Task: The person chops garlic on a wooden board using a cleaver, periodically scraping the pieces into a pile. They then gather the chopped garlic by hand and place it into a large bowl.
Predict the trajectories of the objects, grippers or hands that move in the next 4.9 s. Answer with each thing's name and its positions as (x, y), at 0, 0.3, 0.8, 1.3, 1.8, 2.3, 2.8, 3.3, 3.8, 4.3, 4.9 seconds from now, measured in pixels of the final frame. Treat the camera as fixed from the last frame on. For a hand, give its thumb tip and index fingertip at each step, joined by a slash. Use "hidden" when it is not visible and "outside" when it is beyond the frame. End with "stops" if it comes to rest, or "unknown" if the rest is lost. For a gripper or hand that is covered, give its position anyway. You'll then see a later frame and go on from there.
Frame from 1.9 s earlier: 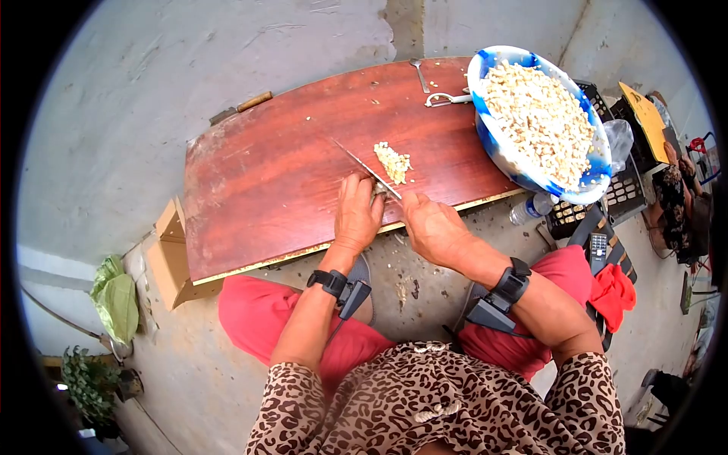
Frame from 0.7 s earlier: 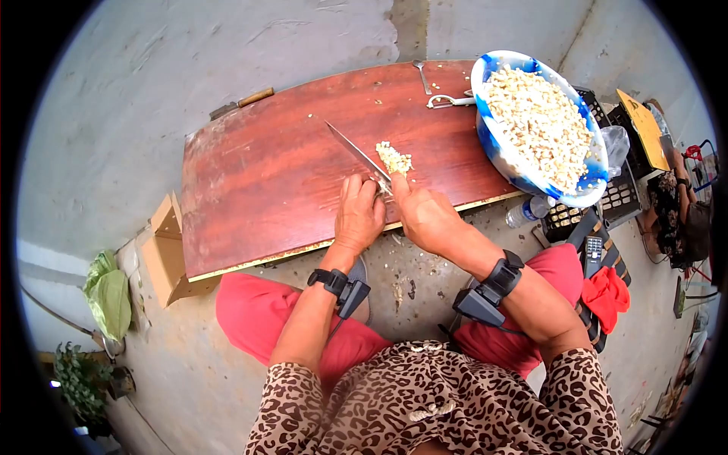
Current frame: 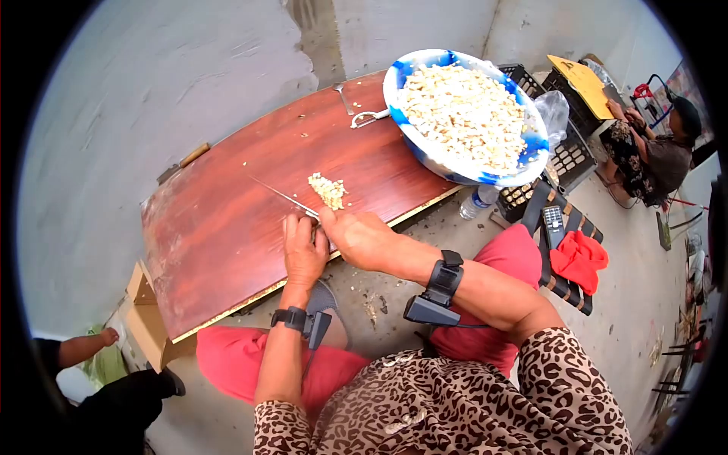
steel cleaver: (291, 200) (296, 203) (284, 201) (286, 205) (283, 207) (281, 200) (278, 208) stops
bunch of white garlic pieces: (319, 222) (319, 223) (319, 226) (317, 225) (315, 225) (313, 225) (314, 229) (312, 229) (310, 230) (308, 230) (302, 232)
left hand: (319, 229)/(316, 224) (317, 232)/(314, 225) (317, 230)/(314, 225) (314, 232)/(311, 227) (313, 237)/(307, 226) (317, 238)/(310, 225) (316, 238)/(309, 227) (312, 241)/(309, 227) (308, 243)/(300, 231) (304, 236)/(296, 222) (306, 239)/(291, 221)

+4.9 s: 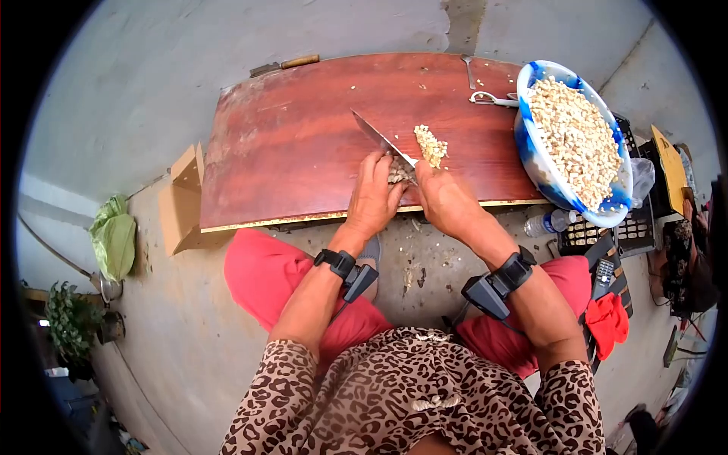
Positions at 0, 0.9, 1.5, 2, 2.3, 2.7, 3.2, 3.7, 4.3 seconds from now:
left hand: (397, 181)/(392, 157) (396, 180)/(392, 166) (396, 197)/(393, 174) (394, 180)/(392, 164) (394, 180)/(394, 169) stops

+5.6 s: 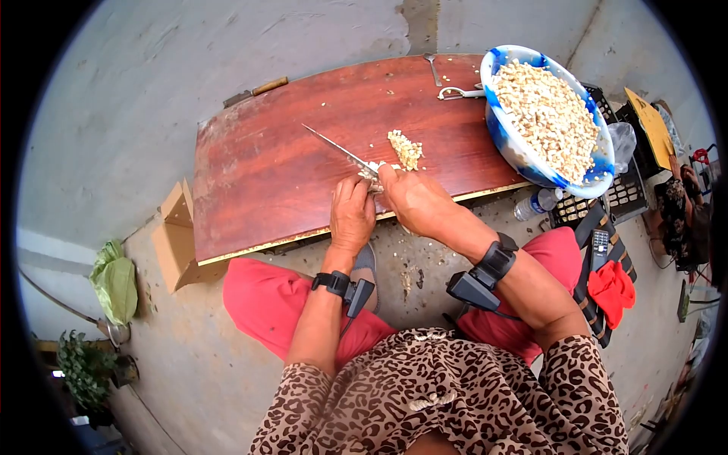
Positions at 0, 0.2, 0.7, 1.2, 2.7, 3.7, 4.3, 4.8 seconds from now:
steel cleaver: (342, 151) (349, 160) (345, 152) (345, 162) (348, 165) (343, 157) stops

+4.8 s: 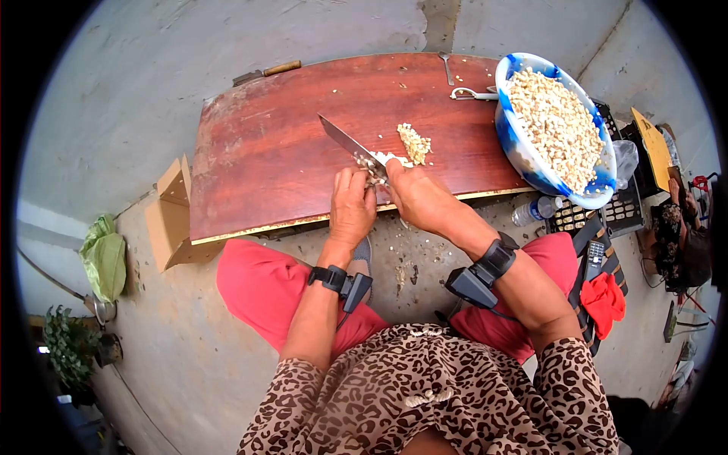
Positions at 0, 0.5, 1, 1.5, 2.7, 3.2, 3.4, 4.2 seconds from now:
steel cleaver: (353, 147) (345, 150) (353, 160) (357, 161) (353, 151) (352, 158) (351, 157) (348, 152)
bunch of white garlic pieces: (383, 163) (385, 163) (392, 164) (402, 166) (406, 164) (406, 166) (407, 167) (391, 163)
right hand: (400, 189)/(398, 178) (390, 188)/(395, 181) (392, 197)/(389, 186) (386, 200)/(388, 188) (386, 198)/(388, 184) (383, 204)/(384, 190) (382, 205)/(383, 189) (391, 189)/(393, 183)

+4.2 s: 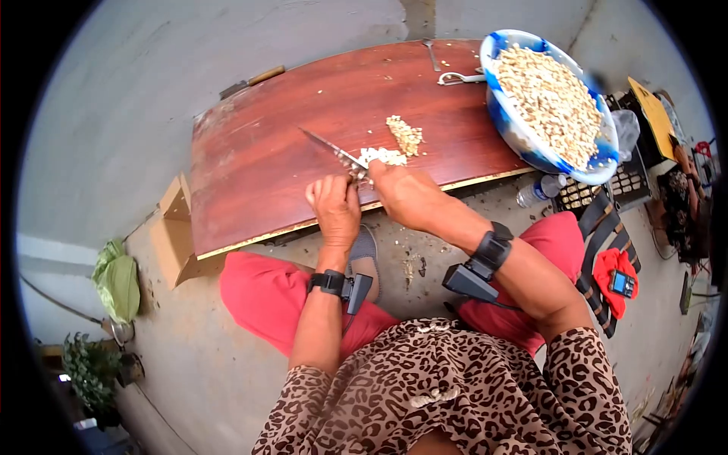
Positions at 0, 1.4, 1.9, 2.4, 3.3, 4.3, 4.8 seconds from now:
steel cleaver: (336, 152) (323, 163) (321, 163) (332, 150) (348, 134) (356, 128) (364, 103)
left hand: (352, 184)/(351, 181) (349, 191)/(349, 186) (346, 192)/(345, 187) (349, 189)/(348, 184) (367, 182)/(359, 168) stops
right hand: (383, 184)/(385, 178) (370, 192)/(374, 184) (368, 191)/(374, 184) (381, 183)/(382, 174) (398, 172)/(398, 164) (401, 161)/(405, 157) (405, 149)/(411, 139)

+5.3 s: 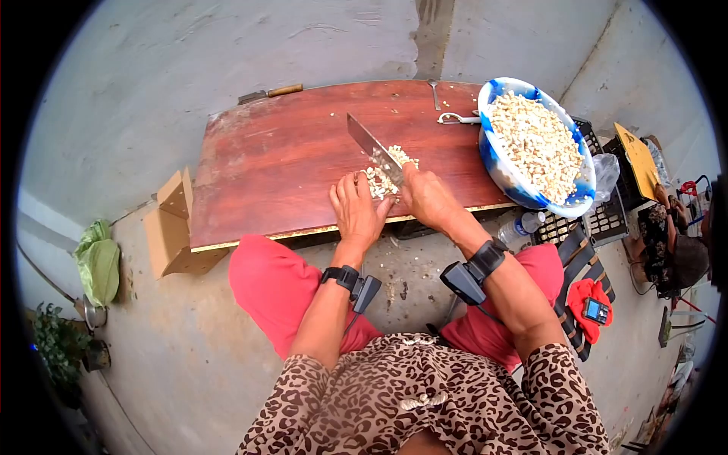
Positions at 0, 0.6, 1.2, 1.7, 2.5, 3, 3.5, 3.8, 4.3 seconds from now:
steel cleaver: (374, 148) (372, 149) (369, 157) (360, 165) (373, 154) (368, 162) (367, 167) (393, 142) (388, 140)
left hand: (386, 199)/(364, 172) (381, 195)/(370, 170) (375, 196)/(374, 180) (372, 198)/(372, 191) (376, 198)/(374, 191) (375, 198)/(374, 190) (373, 199)/(372, 190) (393, 206)/(376, 180) (381, 180)/(374, 163)
right hand: (407, 187)/(410, 182) (406, 184)/(407, 179) (412, 195)/(412, 189) (399, 196)/(402, 191) (407, 186)/(411, 180) (407, 196)/(407, 190) (407, 199)/(408, 193) (423, 182)/(426, 177) (424, 183)/(423, 178)

